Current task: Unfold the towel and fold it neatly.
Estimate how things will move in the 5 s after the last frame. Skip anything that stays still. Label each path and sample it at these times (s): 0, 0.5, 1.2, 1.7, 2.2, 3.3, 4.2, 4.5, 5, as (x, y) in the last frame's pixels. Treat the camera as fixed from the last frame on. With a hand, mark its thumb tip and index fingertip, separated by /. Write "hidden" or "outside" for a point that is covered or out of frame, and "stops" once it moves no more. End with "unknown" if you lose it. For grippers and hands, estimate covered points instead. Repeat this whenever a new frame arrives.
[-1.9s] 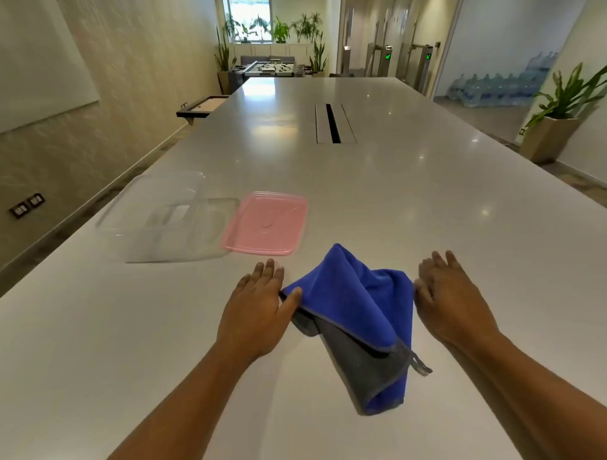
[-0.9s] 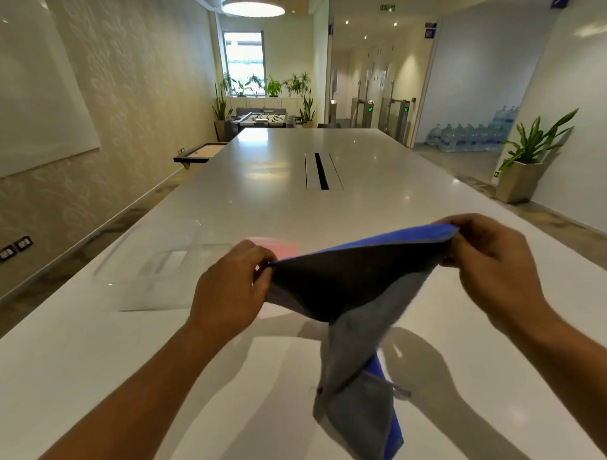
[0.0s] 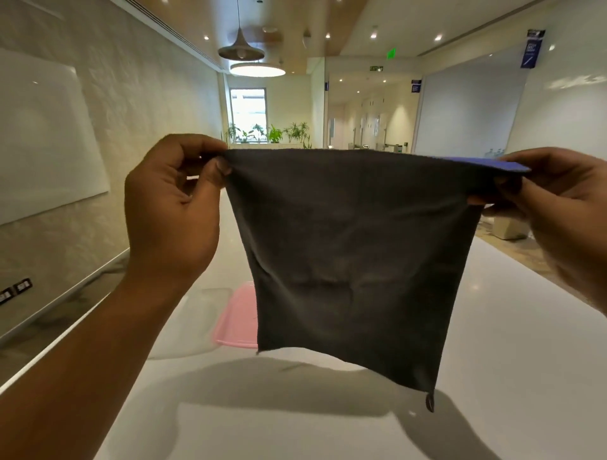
blue and grey towel: (356, 261) (344, 314) (342, 385) (340, 396) (341, 400) (344, 406) (344, 406) (345, 411) (364, 402)
left hand: (220, 153)/(220, 141) (224, 187)/(222, 169) (256, 351)/(262, 342) (253, 437)/(264, 425) outside/(259, 459) (325, 378)/(308, 343) (278, 407)/(256, 366) (275, 408)/(255, 370) (254, 405)/(256, 382)
right hand: (505, 167)/(491, 154) (469, 177)/(456, 173) (424, 348)/(420, 341) (442, 420)/(439, 414) (451, 449)/(434, 440) (362, 375)/(379, 341) (387, 378)/(410, 369) (390, 379)/(420, 382) (413, 339)/(415, 334)

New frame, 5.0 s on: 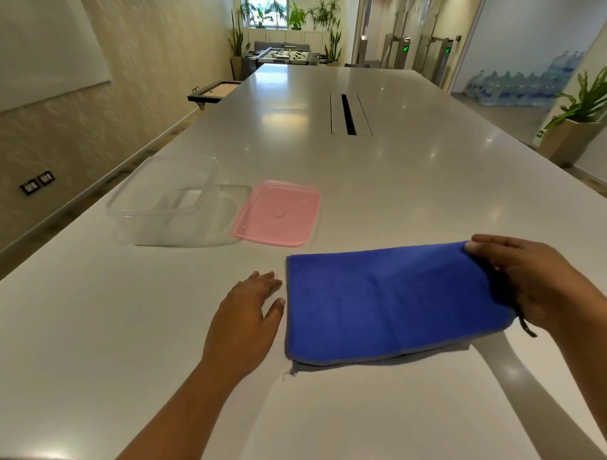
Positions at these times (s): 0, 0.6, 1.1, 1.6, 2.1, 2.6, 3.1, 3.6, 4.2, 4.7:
blue and grey towel: (394, 304) (345, 307) (337, 309) (337, 306) (342, 304) (355, 327) (351, 328) (351, 328) (359, 324) (321, 320)
left hand: (277, 296)/(279, 276) (286, 298)/(285, 282) (287, 299)/(287, 281) (288, 298)/(287, 282) (335, 313)/(342, 297) (324, 316)/(326, 318) (349, 322)/(330, 278) (348, 325)/(327, 277) (316, 311)/(313, 284) (297, 324)/(299, 304)
right hand: (463, 247)/(462, 243) (339, 276)/(340, 256) (307, 283)/(314, 262) (305, 280)/(302, 273) (342, 266)/(335, 264) (386, 318)/(428, 340) (350, 316)/(351, 278) (389, 306)/(416, 275) (403, 291)/(413, 271) (329, 329)/(317, 293)

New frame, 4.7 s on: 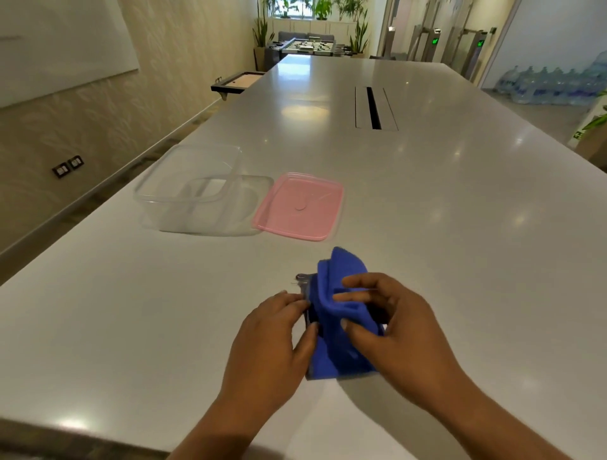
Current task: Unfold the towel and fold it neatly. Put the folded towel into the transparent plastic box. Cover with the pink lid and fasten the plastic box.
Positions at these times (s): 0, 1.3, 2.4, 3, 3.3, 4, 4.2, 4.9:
blue and grey towel: (343, 318) (338, 326) (229, 237) (184, 162) (193, 179) (208, 195) (208, 195) (196, 191)
pink plastic lid: (301, 206) (301, 206) (301, 206) (301, 206) (301, 206) (301, 206) (297, 199) (276, 139)
left hand: (318, 319)/(320, 299) (342, 339)/(334, 279) (210, 241)/(202, 228) (185, 164)/(183, 149) (180, 169)/(176, 146) (217, 206)/(221, 191) (214, 202)/(219, 190) (129, 144)/(124, 133)
right hand: (351, 328)/(341, 290) (343, 432)/(322, 355) (259, 265)/(239, 221) (197, 152)/(202, 155) (200, 155)/(208, 163) (248, 213)/(253, 208) (248, 217)/(257, 210) (267, 140)/(264, 140)

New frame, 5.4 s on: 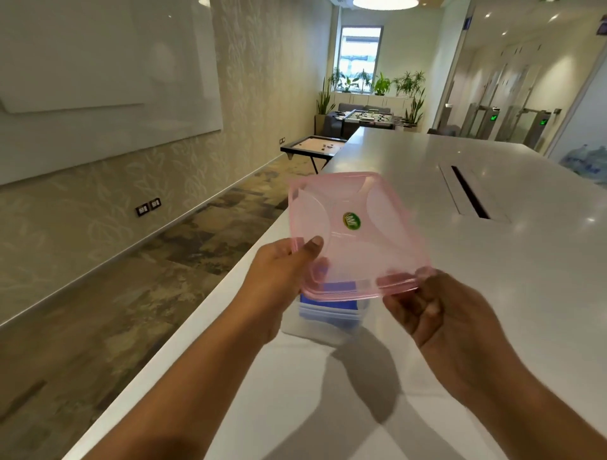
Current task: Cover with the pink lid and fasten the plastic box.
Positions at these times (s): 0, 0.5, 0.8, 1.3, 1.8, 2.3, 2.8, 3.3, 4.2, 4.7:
blue and grey towel: (329, 292) (329, 292) (329, 292) (329, 292) (328, 298) (333, 302) stops
pink plastic lid: (353, 232) (324, 250) (321, 257) (325, 264) (327, 271) (331, 278) (334, 275) (335, 276) (334, 273) (359, 289)
transparent plastic box: (325, 308) (325, 308) (325, 308) (325, 308) (324, 304) (330, 306) (334, 301) (334, 302) (332, 301) (351, 316)
left hand: (314, 235)/(323, 248) (301, 237)/(284, 248) (298, 245)/(280, 268) (298, 249)/(281, 264) (292, 257)/(288, 279) (296, 249)/(295, 271) (304, 221)/(302, 243) (302, 224)/(298, 245) (304, 225)/(296, 245) (328, 255)/(328, 263)
right hand: (412, 273)/(403, 271) (360, 257)/(362, 266) (358, 256)/(362, 264) (360, 264)/(364, 264) (361, 280)/(358, 274) (365, 266)/(366, 275) (359, 231)/(360, 250) (358, 230)/(357, 249) (366, 300)/(375, 330) (384, 311)/(380, 343)

